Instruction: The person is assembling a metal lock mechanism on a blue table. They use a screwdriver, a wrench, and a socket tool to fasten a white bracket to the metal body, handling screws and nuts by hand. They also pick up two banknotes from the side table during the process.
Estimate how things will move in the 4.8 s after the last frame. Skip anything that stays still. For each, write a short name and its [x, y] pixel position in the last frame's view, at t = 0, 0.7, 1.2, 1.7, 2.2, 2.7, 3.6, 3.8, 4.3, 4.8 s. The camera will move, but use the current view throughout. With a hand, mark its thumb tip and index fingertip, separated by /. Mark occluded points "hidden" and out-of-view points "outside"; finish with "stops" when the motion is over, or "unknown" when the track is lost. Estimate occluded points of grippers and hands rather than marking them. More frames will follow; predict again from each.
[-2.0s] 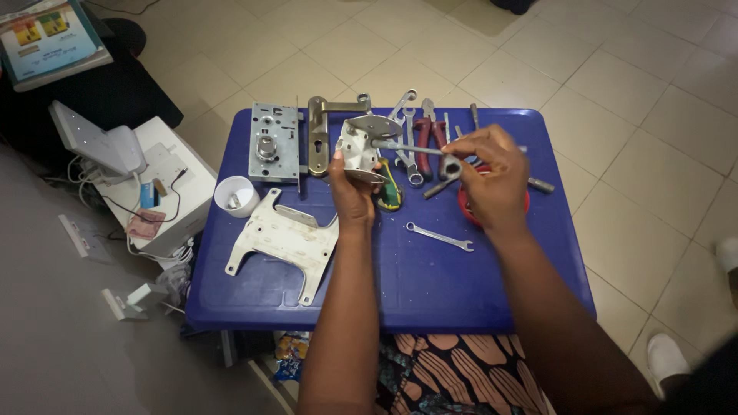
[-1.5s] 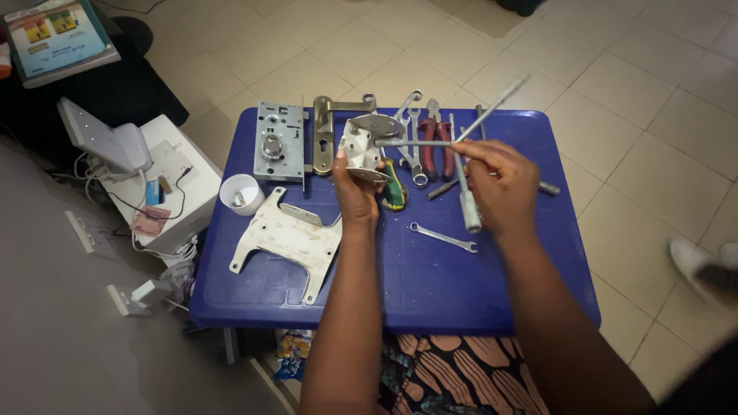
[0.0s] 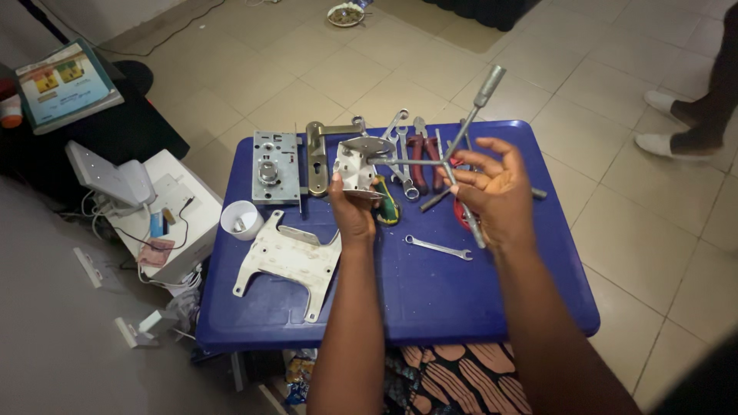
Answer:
Y-shaped socket wrench: [446, 163] [450, 168] [447, 168] [450, 184] [454, 184] [458, 170] [448, 177] [449, 181] [457, 173] [456, 158]
right hand: [454, 188]/[477, 144] [446, 171]/[450, 158] [447, 193]/[444, 175] [446, 187]/[445, 180] [451, 191]/[453, 176] [470, 180]/[461, 161] [454, 190]/[466, 175] [448, 186]/[451, 167] [445, 179]/[449, 160] [468, 172]/[455, 148]

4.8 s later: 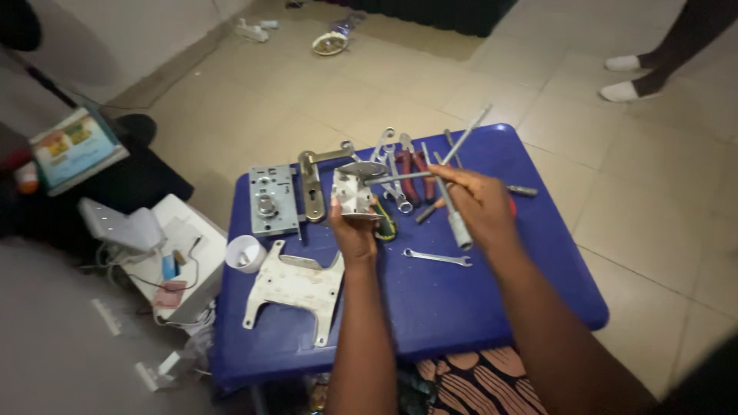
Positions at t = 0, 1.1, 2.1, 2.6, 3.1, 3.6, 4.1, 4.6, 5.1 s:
white metal U-shaped bracket: [356, 190] [354, 190] [297, 209] [299, 207] [307, 206] [318, 201] [367, 196] [369, 195] [371, 199]
Y-shaped socket wrench: [438, 173] [437, 202] [461, 180] [454, 192] [457, 182] stops
small silver nut: hidden hidden [355, 249] [355, 249] [369, 230] [383, 212] [397, 193] [399, 193] hidden
left hand: [332, 201]/[353, 188] [326, 199]/[352, 186] [273, 230]/[291, 200] [272, 229]/[294, 202] [277, 225]/[309, 198] [289, 219]/[315, 192] [334, 191]/[371, 183] [333, 188]/[374, 184] [335, 190]/[382, 191]
right hand: [449, 186]/[433, 164] [450, 206]/[435, 200] [466, 179]/[458, 174] [445, 189]/[440, 180] [358, 253]/[354, 248] [370, 246]/[366, 242] [407, 194]/[401, 188] [404, 193]/[398, 197] [406, 190]/[400, 203]

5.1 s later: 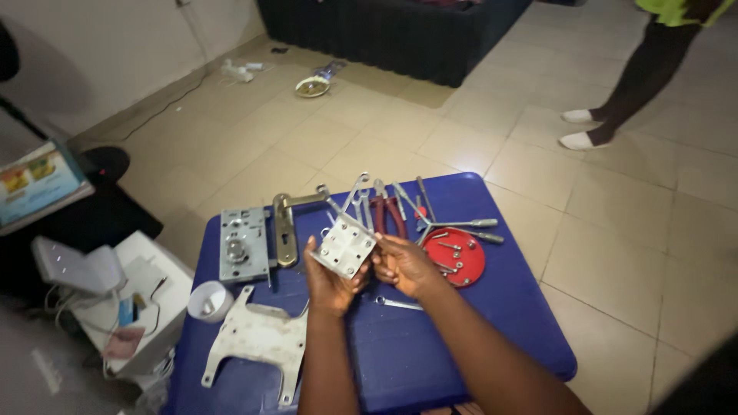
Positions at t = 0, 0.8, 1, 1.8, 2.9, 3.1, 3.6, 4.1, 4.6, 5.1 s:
white metal U-shaped bracket: [345, 246] [342, 245] [344, 248] [344, 247] [339, 253] [340, 252] [340, 255] [340, 256] [343, 255] [306, 253]
left hand: [307, 237]/[355, 237] [305, 235]/[352, 232] [307, 239]/[357, 239] [306, 237]/[358, 237] [301, 242]/[355, 244] [300, 241]/[353, 242] [301, 244]/[356, 246] [301, 245]/[357, 246] [300, 246]/[358, 245] [259, 261]/[317, 239]
right hand: [380, 236]/[374, 248] [376, 240]/[369, 243] [379, 245]/[372, 246] [372, 248]/[367, 243] [374, 247]/[369, 250] [374, 250]/[368, 249] [373, 250]/[366, 247] [371, 256]/[369, 246] [373, 258]/[371, 248] [386, 238]/[383, 235]

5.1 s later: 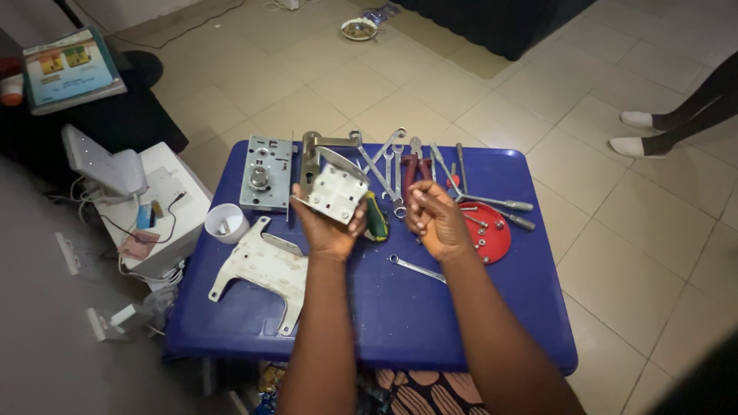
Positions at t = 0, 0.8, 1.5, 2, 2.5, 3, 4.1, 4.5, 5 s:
white metal U-shaped bracket: [336, 190] [350, 191] stops
small silver nut: hidden [387, 221] [393, 211] [396, 212] [391, 212] [405, 198] [420, 194] [419, 227] [406, 247]
short silver bolt: hidden hidden hidden hidden hidden [402, 199] [390, 225] [387, 240] [400, 250]
left hand: [287, 188]/[348, 180] [330, 188]/[336, 193] [362, 188]/[350, 200] [477, 339]/[468, 325] [485, 390]/[487, 361] [410, 201]/[408, 182] [389, 227]/[383, 217] [385, 247]/[379, 235] [400, 257]/[395, 248]
right hand: [418, 193]/[415, 191] [384, 223]/[387, 215] [393, 216]/[396, 207] [394, 212]/[397, 206] [388, 212]/[391, 205] [413, 194]/[410, 190] [428, 191]/[420, 183] [418, 225]/[415, 213] [411, 247]/[411, 228]

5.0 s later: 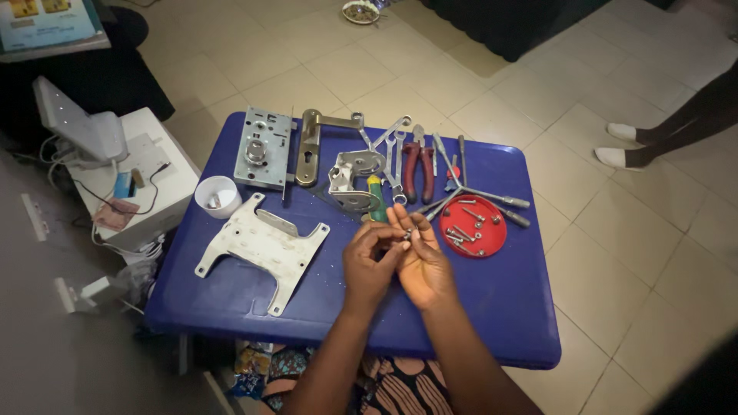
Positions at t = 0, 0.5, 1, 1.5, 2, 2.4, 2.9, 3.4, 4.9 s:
small silver nut: [409, 234] [406, 234] [403, 237] [400, 238] stops
short silver bolt: [405, 236] [402, 236] [399, 238] [395, 238] stops
left hand: [404, 243]/[400, 234] [403, 241]/[400, 232] [399, 241]/[398, 233] [395, 241]/[393, 230] [389, 241]/[389, 232] [386, 239]/[387, 230] [387, 240]/[386, 229] [385, 237]/[385, 232] [387, 236]/[392, 237]
right hand: [415, 234]/[415, 215] [412, 238]/[413, 218] [402, 239]/[407, 220] [401, 241]/[406, 218] [399, 243]/[404, 217] [397, 244]/[400, 232] stops

